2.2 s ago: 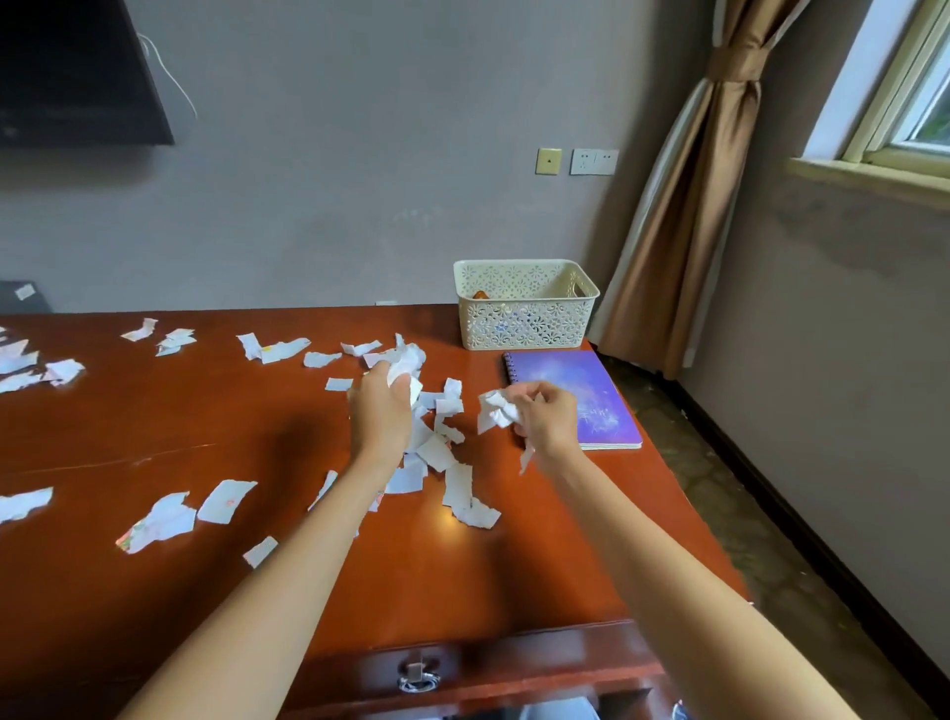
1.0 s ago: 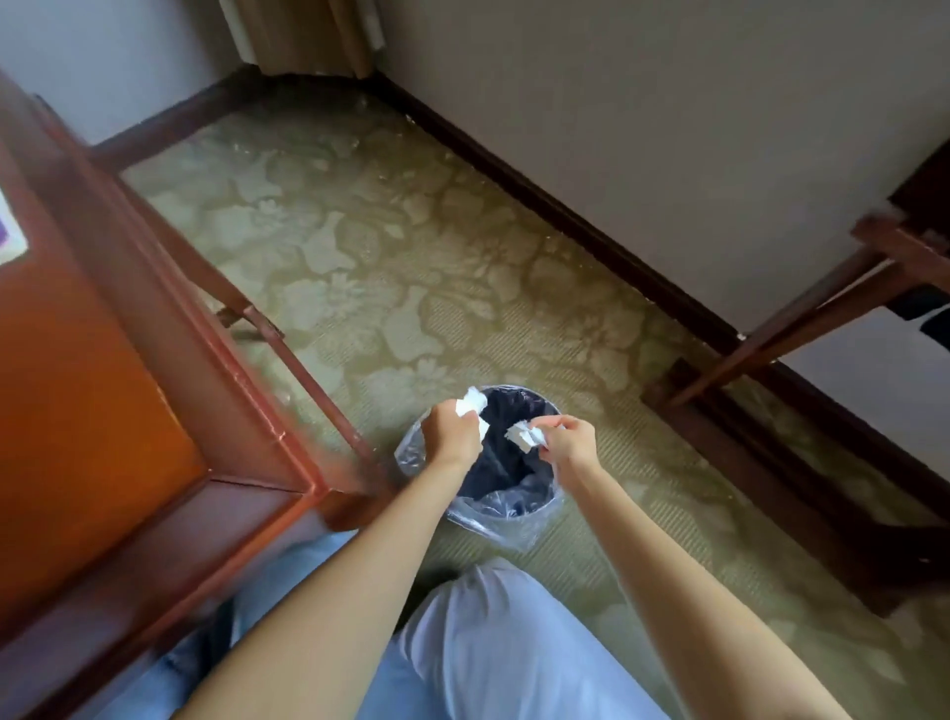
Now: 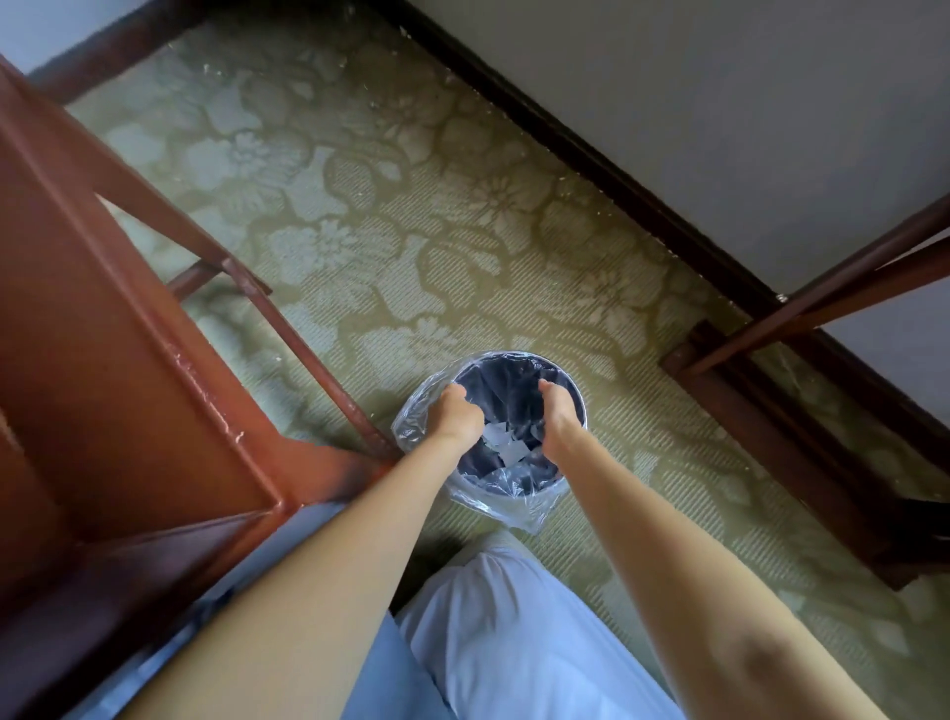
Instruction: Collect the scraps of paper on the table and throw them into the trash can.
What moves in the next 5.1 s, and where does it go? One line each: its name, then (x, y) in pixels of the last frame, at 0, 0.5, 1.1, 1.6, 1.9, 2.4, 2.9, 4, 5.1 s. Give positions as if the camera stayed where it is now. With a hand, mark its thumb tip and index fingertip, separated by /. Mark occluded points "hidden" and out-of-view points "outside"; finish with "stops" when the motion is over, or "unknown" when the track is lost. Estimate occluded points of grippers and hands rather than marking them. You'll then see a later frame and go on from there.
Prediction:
left hand: (460, 414)/(470, 396) (106, 267)/(186, 174) unknown
right hand: (531, 386)/(526, 399) (447, 248)/(426, 228) outside outside outside outside outside outside outside

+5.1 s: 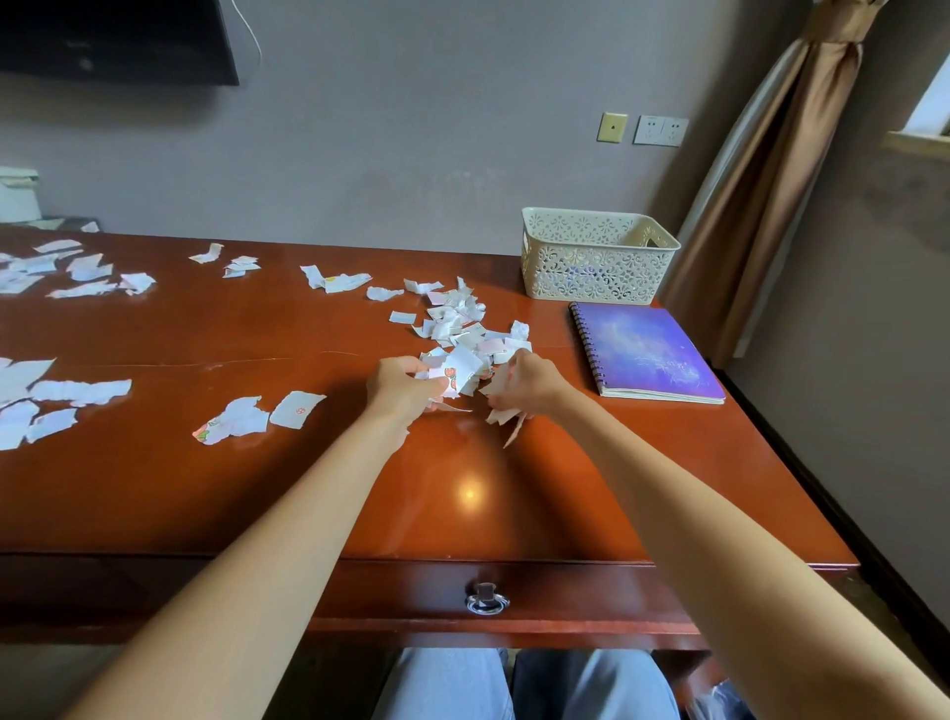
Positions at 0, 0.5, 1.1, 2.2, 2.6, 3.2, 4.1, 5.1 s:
bunch of white paper scraps with red print: (447, 377) (451, 379) (750, 410) outside hidden hidden hidden hidden
bunch of white paper scraps: (505, 399) (506, 396) (798, 448) outside hidden hidden hidden hidden
bunch of white paper scraps with orange print: (255, 416) (255, 416) (255, 416) (255, 416) (255, 416) (255, 416) (255, 416) (376, 405)
left hand: (443, 375)/(428, 359) (449, 379)/(434, 371) (727, 417)/(749, 417) (780, 710)/outside (768, 714)/(782, 708) outside (348, 444)/(323, 408) (375, 412)/(364, 360)
right hand: (487, 399)/(503, 383) (482, 402)/(488, 387) (791, 415)/(792, 452) outside outside outside/(945, 636) (444, 453)/(436, 422) (414, 421)/(421, 416)

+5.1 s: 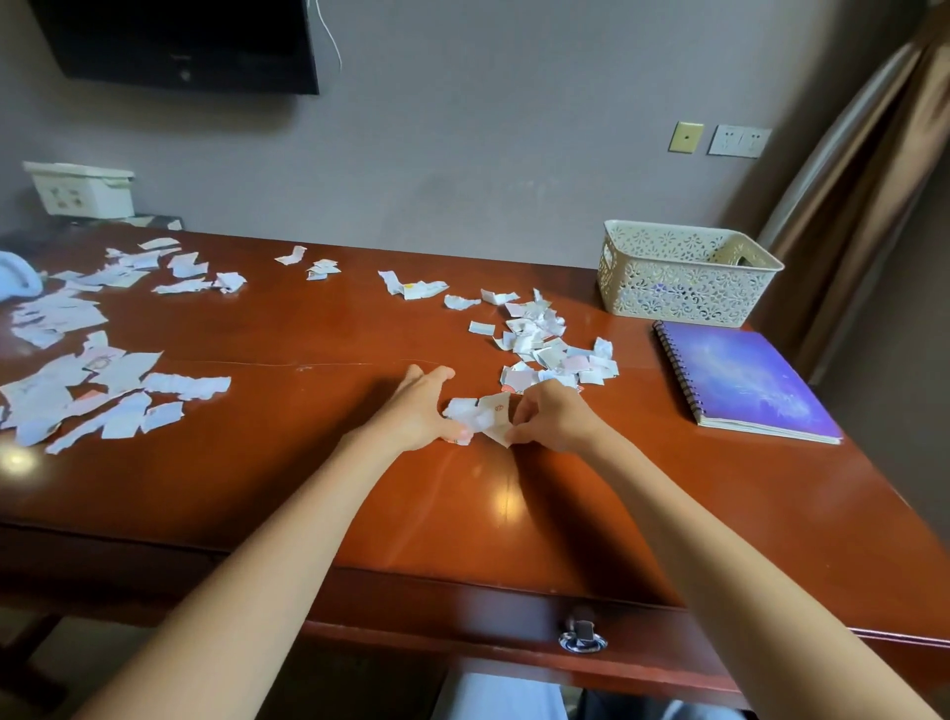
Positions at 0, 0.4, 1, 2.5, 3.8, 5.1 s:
bunch of white paper scraps with orange print: (465, 416) (490, 399) (522, 376) (487, 389) outside hidden
bunch of white paper scraps: (500, 417) (530, 405) (554, 381) (533, 417) outside hidden
right hand: (503, 435)/(514, 431) (538, 417)/(541, 419) (547, 407)/(550, 366) (532, 440)/(535, 415) outside outside

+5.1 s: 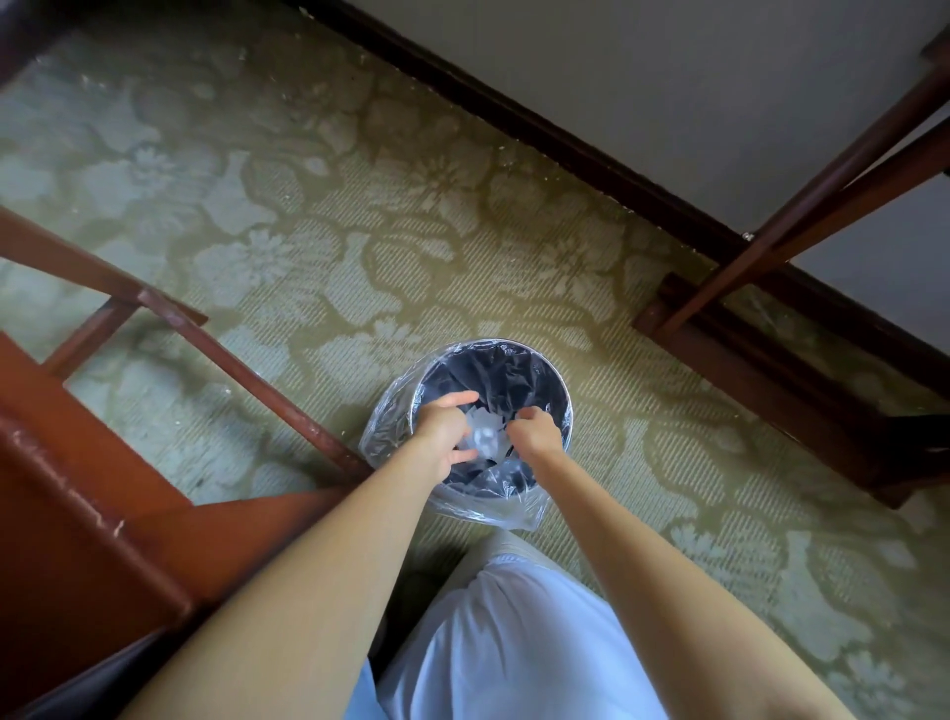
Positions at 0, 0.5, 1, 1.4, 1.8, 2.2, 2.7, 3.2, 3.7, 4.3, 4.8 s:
bunch of white paper scraps: hidden hidden outside outside outside outside outside outside outside outside (480, 428)
left hand: (453, 438)/(478, 397) (425, 315)/(443, 271) unknown
right hand: (515, 430)/(510, 418) (559, 327)/(551, 318) unknown

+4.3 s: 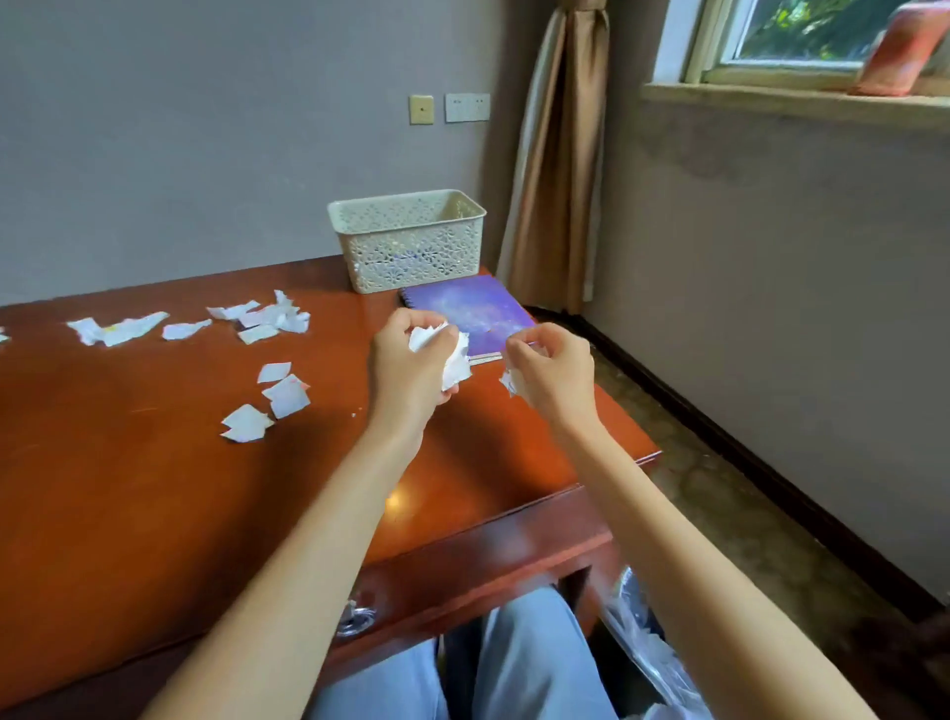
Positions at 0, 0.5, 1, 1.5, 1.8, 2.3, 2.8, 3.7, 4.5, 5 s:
bunch of white paper scraps: (445, 355) (743, 538) (712, 608) hidden hidden hidden hidden hidden hidden hidden
bunch of white paper scraps: (514, 377) (759, 569) (715, 651) hidden hidden hidden hidden hidden hidden hidden
bunch of white paper scraps with yellow dot: hidden hidden hidden hidden hidden hidden (268, 326) (230, 313) (258, 366) (279, 461)
bunch of white paper scraps: hidden hidden hidden hidden hidden hidden (321, 327) (292, 313) (297, 356) (326, 441)
left hand: (448, 324)/(447, 323) (758, 515)/(761, 512) (710, 588)/(715, 586) (685, 610)/(680, 600) (697, 588)/(716, 594) (772, 412)/(770, 409) (371, 401)/(374, 376) (253, 321)/(256, 307) (265, 368)/(283, 360) (277, 463)/(296, 418)
right hand: (519, 351)/(505, 359) (790, 543)/(777, 540) (736, 635)/(731, 632) (718, 645)/(707, 648) (741, 637)/(731, 633) (794, 448)/(783, 452) (436, 416)/(433, 416) (304, 328)/(308, 305) (309, 356)/(300, 360) (345, 423)/(328, 410)

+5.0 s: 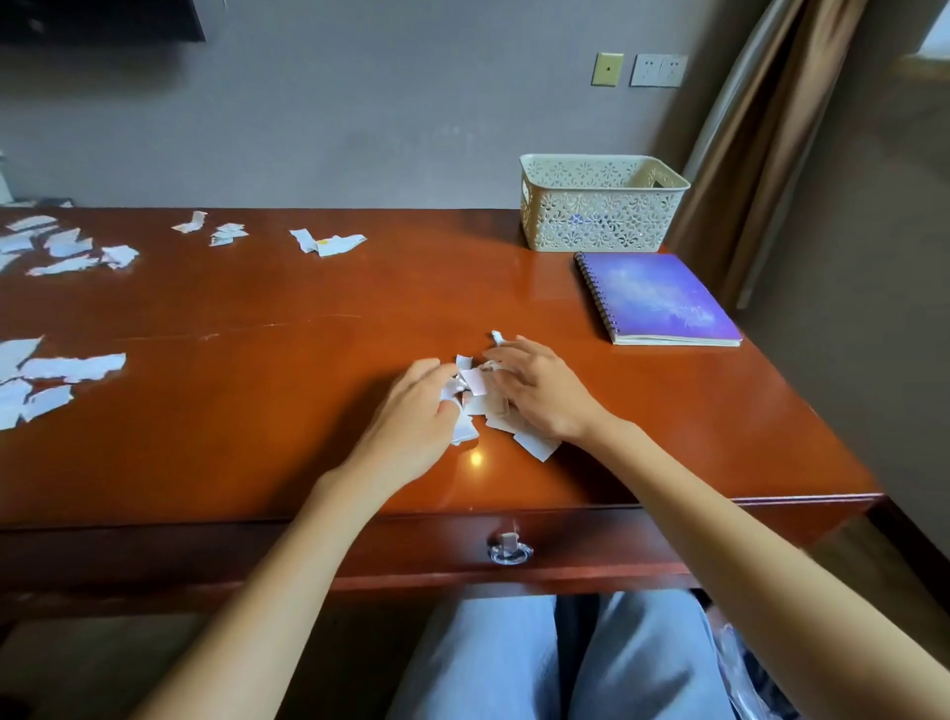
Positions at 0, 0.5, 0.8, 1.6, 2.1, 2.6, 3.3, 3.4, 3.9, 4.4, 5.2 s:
bunch of white paper scraps with yellow dot: (448, 389) (458, 398) (462, 372) (450, 321) (453, 337) (509, 309) outside outside (928, 664) hidden hidden
bunch of white paper scraps: (490, 382) (504, 387) (507, 369) (550, 365) (524, 365) (590, 332) outside outside outside (878, 664) hidden
left hand: (442, 391)/(459, 353) (476, 407)/(464, 355) (473, 383)/(469, 346) (423, 315)/(423, 322) (428, 328)/(429, 341) (490, 295)/(495, 311) outside outside (852, 652)/(874, 666) (802, 648)/(801, 648) outside
right hand: (502, 368)/(483, 353) (493, 411)/(495, 350) (499, 386)/(505, 364) (525, 354)/(541, 341) (508, 377)/(543, 376) (591, 296)/(601, 320) outside outside (920, 702)/outside (830, 695)/(845, 692) outside

